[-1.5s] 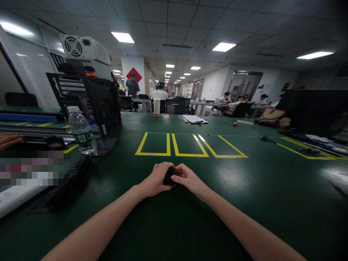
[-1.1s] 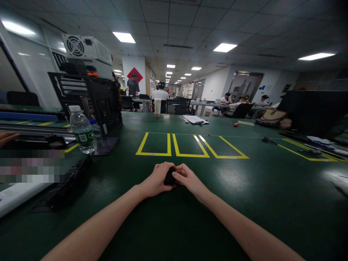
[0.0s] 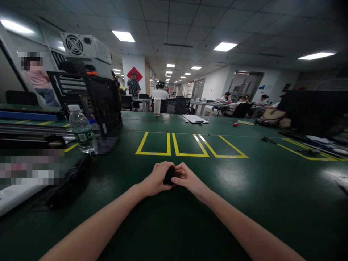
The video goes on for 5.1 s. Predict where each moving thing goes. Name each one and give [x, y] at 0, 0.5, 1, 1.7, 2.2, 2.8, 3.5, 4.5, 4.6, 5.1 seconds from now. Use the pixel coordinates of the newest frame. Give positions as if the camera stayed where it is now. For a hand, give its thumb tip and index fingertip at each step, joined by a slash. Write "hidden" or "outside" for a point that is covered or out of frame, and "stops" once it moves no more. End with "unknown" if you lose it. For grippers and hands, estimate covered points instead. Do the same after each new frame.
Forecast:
right hand: [173, 179]/[175, 171] [174, 175]/[174, 171] [175, 173]/[174, 170] [175, 172]/[174, 172] [174, 178]/[175, 171] [173, 179]/[175, 171] [173, 180]/[175, 171] [175, 171]/[175, 171] [174, 172]/[174, 170] [174, 174]/[175, 172]

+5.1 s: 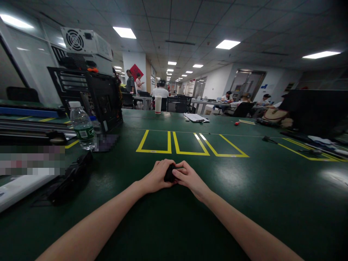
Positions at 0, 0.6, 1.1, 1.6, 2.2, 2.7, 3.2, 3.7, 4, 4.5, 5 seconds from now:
right hand: [175, 172]/[176, 169] [175, 173]/[176, 169] [174, 176]/[176, 169] [175, 174]/[175, 168] [173, 172]/[175, 167] [176, 171]/[177, 169] [174, 180]/[176, 169] [173, 174]/[175, 168] [174, 175]/[176, 168] [174, 178]/[175, 168] [174, 173]/[175, 166]

